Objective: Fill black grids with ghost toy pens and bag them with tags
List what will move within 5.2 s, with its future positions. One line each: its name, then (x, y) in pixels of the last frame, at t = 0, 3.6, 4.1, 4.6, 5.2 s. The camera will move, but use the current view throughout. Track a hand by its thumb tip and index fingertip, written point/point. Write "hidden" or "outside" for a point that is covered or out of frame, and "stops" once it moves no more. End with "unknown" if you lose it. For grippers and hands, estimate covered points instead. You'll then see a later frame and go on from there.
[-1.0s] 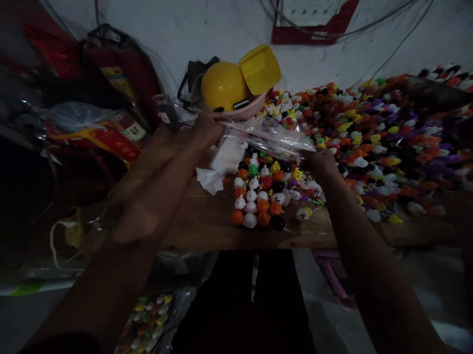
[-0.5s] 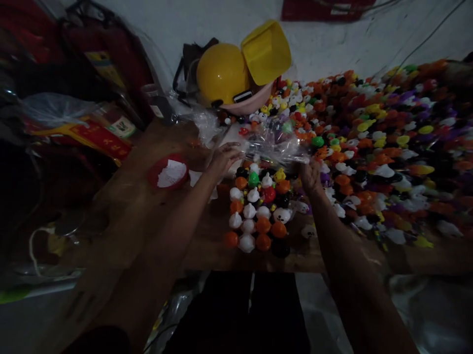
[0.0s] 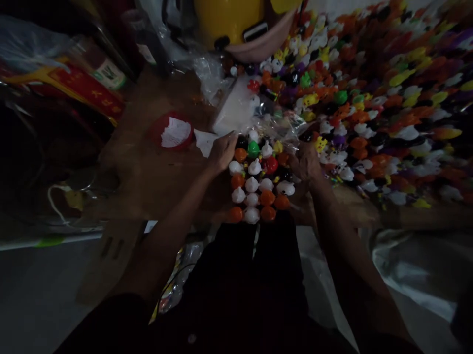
clear plastic bag: (270, 128) hidden (260, 183) stops
black grid filled with ghost toy pens: (260, 184) hidden (261, 252) (260, 243) (260, 238)

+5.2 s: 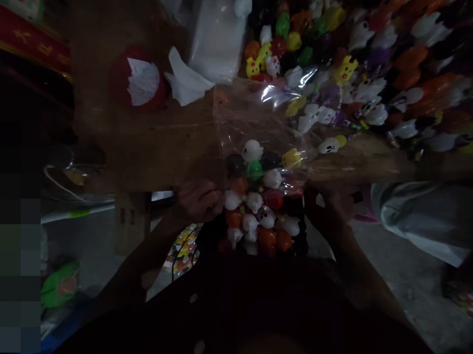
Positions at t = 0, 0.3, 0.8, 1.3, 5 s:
clear plastic bag: (260, 140) (265, 143) (266, 152) (279, 182) (249, 150)
black grid filled with ghost toy pens: (262, 202) (264, 205) (264, 212) (274, 210) (242, 141)
left hand: (220, 194)/(220, 201) (226, 219)/(216, 225) (228, 236)/(219, 236) (230, 256)/(219, 254) (229, 211)/(227, 203)
right hand: (304, 188)/(301, 184) (306, 215)/(300, 214) (304, 227)/(297, 229) (302, 278)/(293, 271) (306, 64)/(297, 71)

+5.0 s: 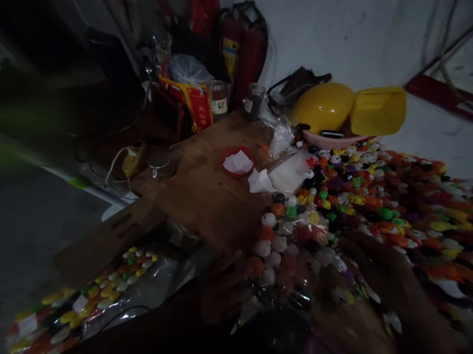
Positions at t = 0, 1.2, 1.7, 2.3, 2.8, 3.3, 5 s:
left hand: (239, 301)/(250, 293) (240, 239)/(245, 224) (242, 251)/(246, 221) (239, 348)/(253, 276) (211, 325)/(211, 302) outside unknown
right hand: (344, 239)/(334, 234) (245, 151)/(245, 149) unknown

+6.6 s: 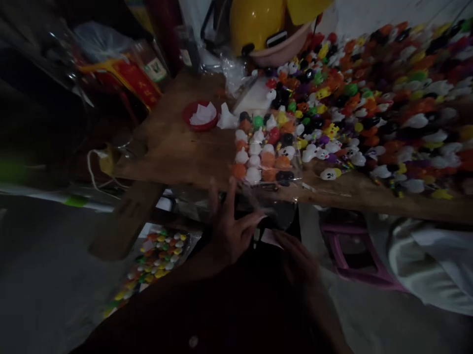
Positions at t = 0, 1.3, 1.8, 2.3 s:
small white paper tag: (271, 237) (270, 143) (272, 146) (272, 146)
small white paper tag: (259, 218) (260, 203) (275, 247) hidden
left hand: (254, 220)/(265, 216) (250, 201)/(263, 196) (272, 226)/(283, 226) (238, 168)/(234, 190)
right hand: (281, 246)/(271, 228) (265, 186)/(274, 154) (282, 246)/(274, 197) (360, 196)/(353, 186)

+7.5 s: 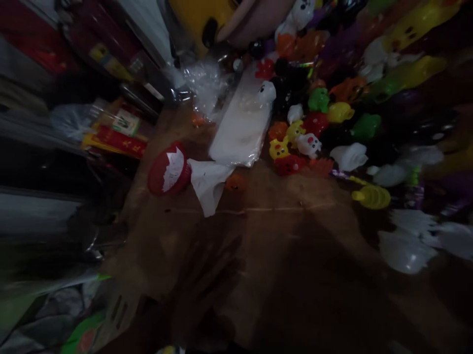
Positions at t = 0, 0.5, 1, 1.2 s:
left hand: (229, 339)/(236, 275) (232, 341)/(241, 274) (229, 320)/(236, 264) (228, 327)/(236, 270)

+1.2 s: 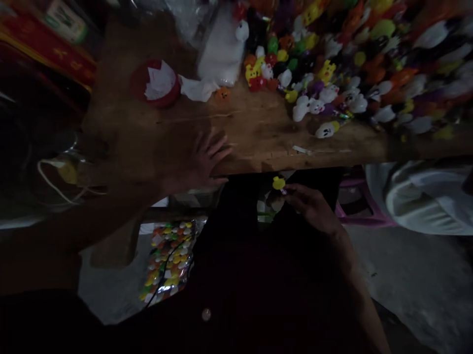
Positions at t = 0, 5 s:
right hand: (282, 195)/(277, 191) outside

